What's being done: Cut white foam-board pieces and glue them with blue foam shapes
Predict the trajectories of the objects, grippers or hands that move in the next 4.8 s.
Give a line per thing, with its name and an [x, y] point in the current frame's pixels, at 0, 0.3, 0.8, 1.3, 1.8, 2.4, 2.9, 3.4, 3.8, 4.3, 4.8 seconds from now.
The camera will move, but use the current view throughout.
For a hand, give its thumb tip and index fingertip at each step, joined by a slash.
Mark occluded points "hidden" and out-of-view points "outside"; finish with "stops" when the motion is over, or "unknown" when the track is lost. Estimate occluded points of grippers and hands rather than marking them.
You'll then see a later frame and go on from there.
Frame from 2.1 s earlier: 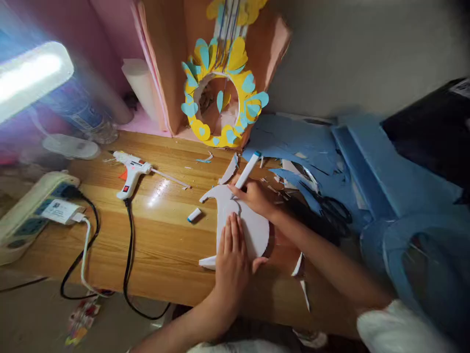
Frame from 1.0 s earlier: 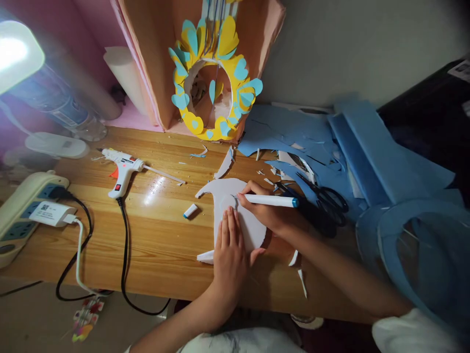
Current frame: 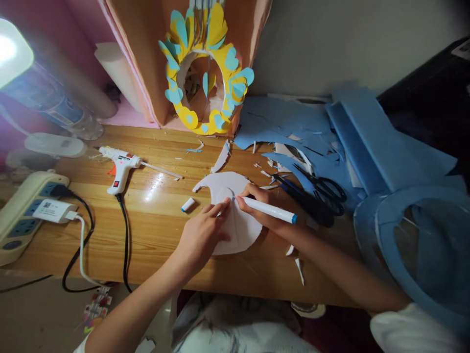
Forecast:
white marker with blue end: [268, 210] [270, 223] [281, 263] [291, 254] [268, 281] [287, 279] [251, 188] [196, 224] [195, 226] [196, 211] [201, 185]
small white foam-board template strip: [226, 214] [227, 215] [227, 217] [227, 218] [227, 218] [228, 219] [219, 212] [224, 244] [225, 244] [224, 236] [226, 219]
left hand: [224, 231]/[231, 204] [223, 231]/[233, 205] [224, 232]/[233, 203] [224, 230]/[233, 204] [224, 232]/[231, 204] [227, 232]/[231, 204] [241, 232]/[233, 210] [263, 239]/[244, 223] [264, 242]/[247, 226] [258, 238]/[235, 221] [267, 245]/[233, 213]
right hand: [237, 200]/[244, 203] [240, 209]/[248, 214] [246, 240]/[257, 249] [247, 248]/[253, 252] [233, 256]/[240, 263] [249, 253]/[257, 261] [214, 202]/[220, 196] [201, 256]/[208, 235] [202, 258]/[210, 238] [205, 235]/[210, 224] [204, 206]/[209, 198]

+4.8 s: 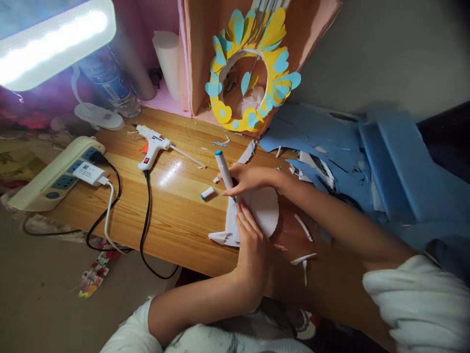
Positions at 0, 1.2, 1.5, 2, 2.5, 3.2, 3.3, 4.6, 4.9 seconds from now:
white marker with blue end: [225, 175] [326, 223] [302, 287] [251, 303] [244, 304] [257, 237] [254, 231] [338, 261] [284, 252]
small white foam-board template strip: [239, 214] [245, 208] [245, 212] [245, 213] [245, 208] [243, 212] [245, 209] [323, 211] [272, 216]
left hand: [277, 246]/[249, 208] [238, 216]/[247, 205] [237, 228]/[246, 207] [235, 226]/[243, 208] [234, 227]/[240, 217] [236, 238]/[236, 219] [235, 239]/[239, 222] [311, 218]/[315, 224] [271, 206]/[263, 210]
right hand: [225, 195]/[231, 188] [294, 209]/[282, 201] [262, 263]/[259, 257] [238, 257]/[233, 260] [236, 257]/[231, 267] [240, 230]/[262, 217] [241, 227]/[257, 216] [318, 233]/[331, 236] [279, 233]/[285, 233]

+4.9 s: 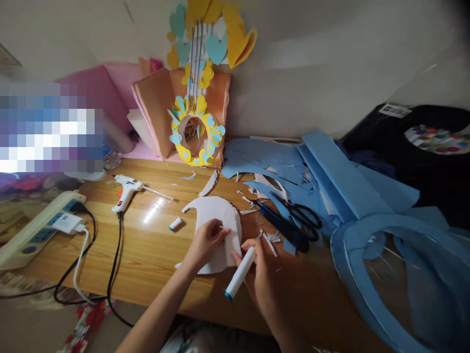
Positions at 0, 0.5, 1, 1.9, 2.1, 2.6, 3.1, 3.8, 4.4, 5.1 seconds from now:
white marker with blue end: [241, 272] [247, 275] [240, 274] [240, 277] [241, 277] [243, 278] [252, 274] [224, 186] [221, 184] [233, 181]
small white foam-board template strip: [231, 238] [229, 235] [229, 237] [226, 237] [226, 237] [226, 231] [228, 229] stops
left hand: [229, 229]/[224, 233] [226, 246]/[230, 228] [228, 263]/[231, 234] [221, 260]/[226, 232] [223, 260]/[227, 232] [224, 250]/[229, 232] [227, 245]/[231, 227] [227, 247]/[231, 224] [227, 247]/[228, 222] [226, 247]/[228, 221]
right hand: [236, 254]/[241, 253] [244, 253]/[243, 249] [238, 255]/[233, 244] [237, 257]/[231, 248] [237, 256]/[231, 246] [237, 256]/[231, 246] [239, 250]/[236, 243] [213, 192]/[218, 201] [211, 192]/[219, 201] [221, 188]/[224, 197]

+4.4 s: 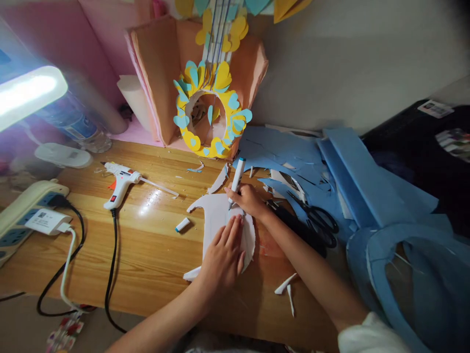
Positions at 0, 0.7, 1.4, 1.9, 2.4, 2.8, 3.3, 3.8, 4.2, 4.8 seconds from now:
white marker with blue end: [236, 180] [251, 177] [261, 182] [272, 197] [277, 216] [280, 227] [285, 249] [298, 286] [299, 277] [290, 314]
right hand: [225, 189]/[233, 199] [236, 185]/[239, 195] [244, 186]/[245, 197] [249, 194]/[255, 205] [250, 204]/[257, 213] [254, 212]/[260, 222] [257, 230]/[259, 239] [262, 260]/[265, 272] [264, 262]/[268, 272] [254, 288]/[257, 283]

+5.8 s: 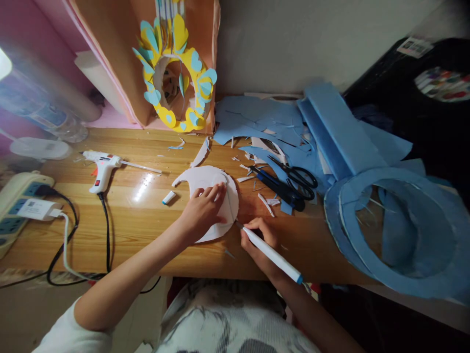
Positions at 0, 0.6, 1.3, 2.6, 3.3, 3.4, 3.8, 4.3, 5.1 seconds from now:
white marker with blue end: [271, 254] [267, 177] [218, 160] [198, 200] [203, 184] [204, 179] [205, 167] [209, 157] [211, 153]
small white foam-board template strip: [228, 202] [230, 199] [223, 201] [229, 217] [226, 207] [225, 207] [223, 204] stops
left hand: [221, 215]/[226, 188] [233, 214]/[230, 190] [241, 230]/[236, 209] [237, 228]/[233, 219] [247, 222]/[232, 205] stops
right hand: [240, 234]/[245, 231] [228, 172]/[233, 176] [205, 171]/[211, 180] [200, 221]/[210, 216] [201, 203]/[209, 203] [200, 199]/[209, 199] [199, 188]/[209, 190] [200, 174]/[210, 178] [198, 167]/[210, 175]

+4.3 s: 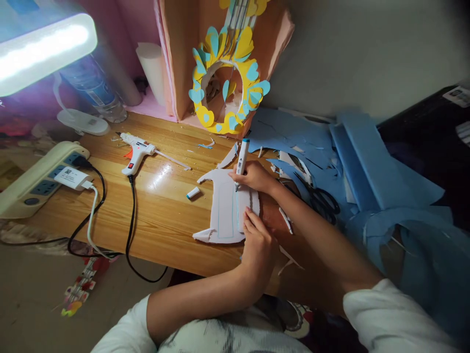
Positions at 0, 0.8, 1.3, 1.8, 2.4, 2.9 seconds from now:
white marker with blue end: [242, 161] [247, 157] [241, 160] [244, 156] [315, 271] [270, 274]
left hand: [261, 231]/[254, 212] [264, 231]/[255, 213] [265, 230]/[254, 212] [265, 230]/[255, 213] [244, 222]/[246, 222] [245, 222]/[246, 224]
right hand: [230, 175]/[237, 181] [231, 168]/[239, 178] [229, 172]/[237, 181] [229, 166]/[237, 176] [269, 241]/[271, 240] [246, 245]/[248, 243]

